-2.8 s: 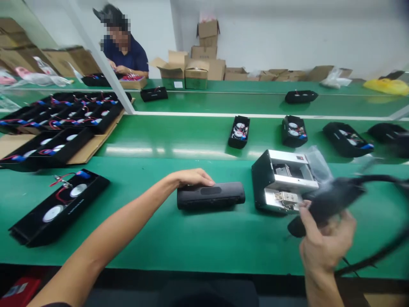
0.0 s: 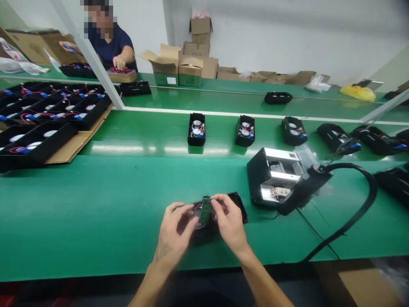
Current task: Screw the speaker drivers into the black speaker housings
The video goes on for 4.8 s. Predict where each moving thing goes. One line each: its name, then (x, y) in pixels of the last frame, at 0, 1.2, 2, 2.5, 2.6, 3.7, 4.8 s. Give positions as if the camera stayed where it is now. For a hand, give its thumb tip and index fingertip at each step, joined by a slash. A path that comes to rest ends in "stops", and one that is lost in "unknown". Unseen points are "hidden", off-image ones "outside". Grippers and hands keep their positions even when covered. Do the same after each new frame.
black speaker housing: (211, 217) (210, 215) (205, 205) (207, 204) (207, 204) (206, 215) (204, 215)
black electric screwdriver: (305, 189) (305, 189) (305, 189) (305, 189) (305, 189) (309, 193) (307, 203)
left hand: (193, 217)/(193, 207) (197, 232)/(206, 217) (197, 216)/(200, 197) (197, 214)/(199, 198) (197, 214)/(199, 198) (195, 230)/(199, 228) (194, 231)/(200, 228)
right hand: (213, 199)/(209, 202) (212, 235)/(206, 235) (205, 213)/(199, 207) (201, 217)/(199, 206) (200, 217)/(199, 207) (285, 191)/(295, 188) (249, 206)/(263, 192)

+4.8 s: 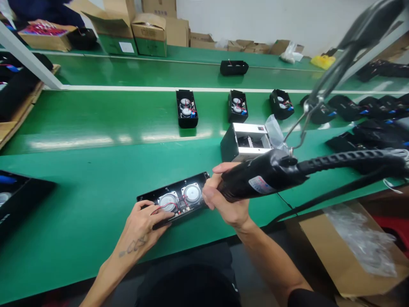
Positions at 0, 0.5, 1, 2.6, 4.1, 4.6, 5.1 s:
black speaker housing: (176, 201) (174, 202) (177, 201) (170, 198) (127, 112) stops
black speaker housing: (19, 205) (19, 205) (19, 205) (19, 205) (19, 205) outside (11, 248)
black electric screwdriver: (259, 177) (234, 187) (303, 184) (201, 206) (266, 167) (263, 164) (261, 161)
left hand: (165, 220)/(172, 215) (168, 220)/(174, 216) (169, 217)/(169, 213) (177, 211)/(180, 211) (155, 134)/(154, 123) outside (155, 208)/(160, 187)
right hand: (202, 190)/(216, 171) (187, 201)/(197, 190) (240, 177)/(251, 159) (164, 214)/(174, 194) (247, 190)/(268, 171) unknown

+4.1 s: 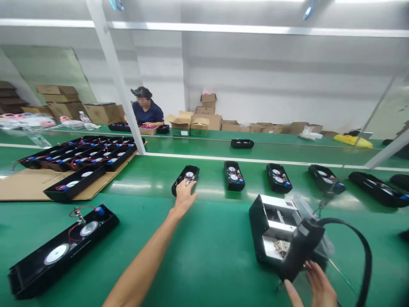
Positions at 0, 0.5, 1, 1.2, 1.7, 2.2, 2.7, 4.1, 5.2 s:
black speaker housing: (65, 249) (69, 244) (153, 259) (194, 265) (210, 265) (209, 269) (210, 271) (206, 249) (208, 268)
black electric screwdriver: (300, 250) (296, 246) (292, 242) (292, 242) (292, 242) (292, 242) (292, 242) (292, 242) (306, 252)
left hand: (195, 194)/(196, 185) (66, 258)/(60, 245) (188, 269)/(195, 246) (201, 273)/(215, 257) (167, 259)/(172, 253) (193, 294)/(191, 257) (190, 284)/(197, 277) (196, 258)/(199, 243) (192, 285)/(193, 285)

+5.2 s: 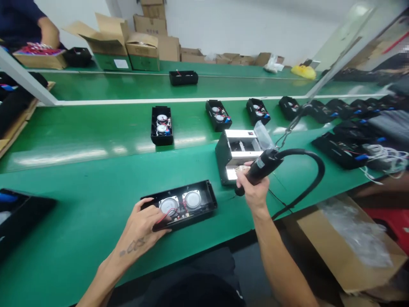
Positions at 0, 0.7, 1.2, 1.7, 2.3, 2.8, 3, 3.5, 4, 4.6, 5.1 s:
black electric screwdriver: (260, 169) (300, 152) (379, 160) (303, 151) (299, 152) (283, 166) (303, 162) (288, 146) (295, 153) (276, 186) (251, 186)
left hand: (166, 222)/(167, 222) (171, 220)/(168, 219) stops
right hand: (239, 171)/(248, 167) (260, 155)/(272, 144) (336, 132)/(344, 129) (268, 146)/(281, 143) (262, 149)/(274, 147) (240, 172)/(249, 161) (250, 165)/(263, 160) (253, 150)/(264, 146) (262, 149)/(275, 149) (228, 189)/(239, 177) (209, 194)/(219, 185)

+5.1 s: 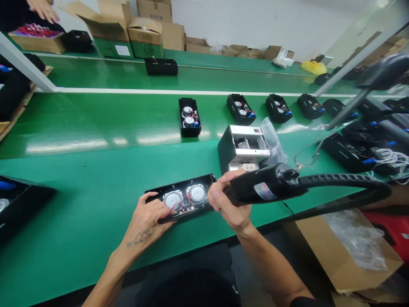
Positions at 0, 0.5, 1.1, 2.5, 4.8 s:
black speaker housing: (19, 207) (19, 207) (19, 207) (19, 207) outside
black electric screwdriver: (259, 186) (243, 211) (292, 155) (208, 222) hidden
left hand: (174, 214)/(173, 216) (173, 214)/(173, 216) (178, 212)/(177, 209) (176, 214)/(175, 221) (127, 251)/(110, 229)
right hand: (212, 191)/(224, 183) (197, 207)/(206, 194) (259, 157)/(271, 153) (152, 226)/(161, 221) (170, 209)/(166, 200)

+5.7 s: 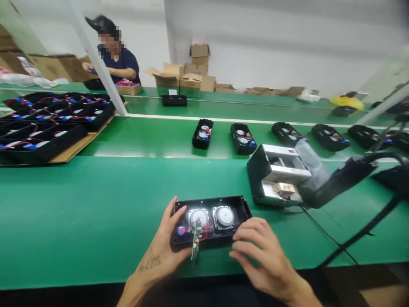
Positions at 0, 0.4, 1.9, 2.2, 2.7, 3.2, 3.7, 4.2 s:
black speaker housing: (211, 221) (211, 226) (215, 223) (217, 227) (210, 225) (212, 229) (209, 233) (209, 238)
left hand: (188, 243)/(181, 208) (192, 246)/(191, 220) (198, 241)/(202, 242) (203, 240)/(202, 240) (206, 230)/(197, 214) (206, 233)/(198, 216) stops
right hand: (241, 247)/(238, 247) (219, 226)/(215, 224) (218, 250)/(210, 248) (217, 250)/(208, 239) (210, 230)/(209, 218) stops

